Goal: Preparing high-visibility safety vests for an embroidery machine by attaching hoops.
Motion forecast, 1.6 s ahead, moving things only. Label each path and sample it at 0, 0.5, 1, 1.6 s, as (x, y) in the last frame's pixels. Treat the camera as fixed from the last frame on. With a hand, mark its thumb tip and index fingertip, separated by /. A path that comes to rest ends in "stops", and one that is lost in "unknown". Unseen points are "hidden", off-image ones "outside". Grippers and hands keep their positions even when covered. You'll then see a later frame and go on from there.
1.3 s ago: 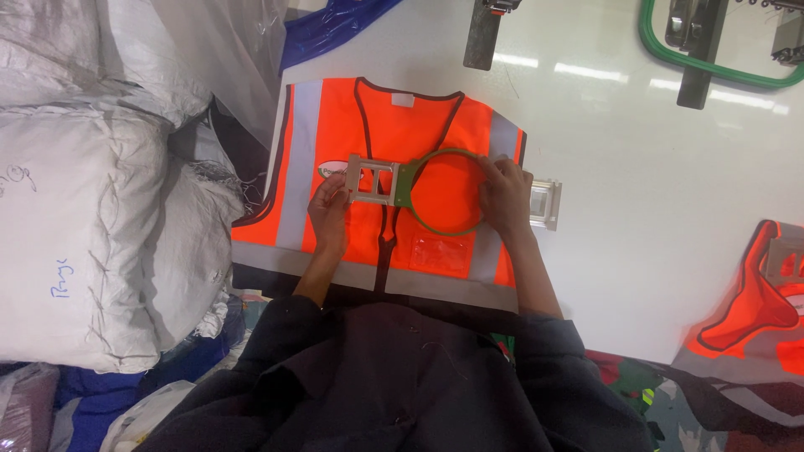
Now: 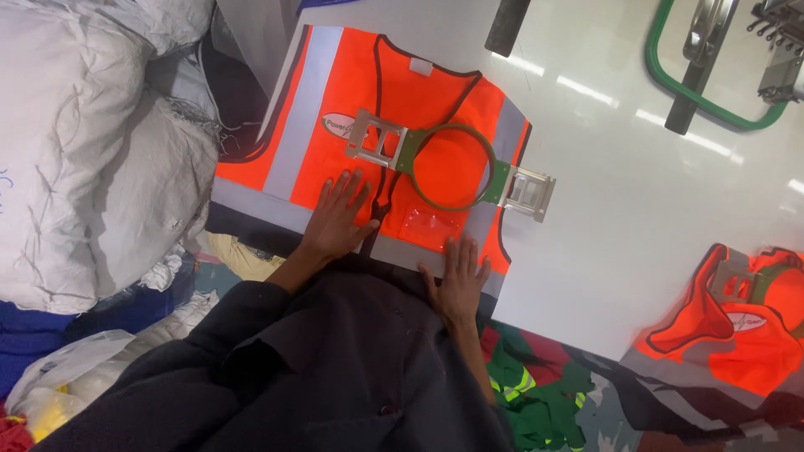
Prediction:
round green embroidery hoop with metal brackets: (451, 168) (451, 168) (455, 195) (447, 190)
left hand: (376, 221)/(365, 181) (381, 236)/(376, 200) (461, 151)/(467, 150) (452, 142)/(462, 146)
right hand: (424, 266)/(456, 240) (424, 274)/(456, 247) (498, 158)/(498, 158) (490, 126)/(494, 125)

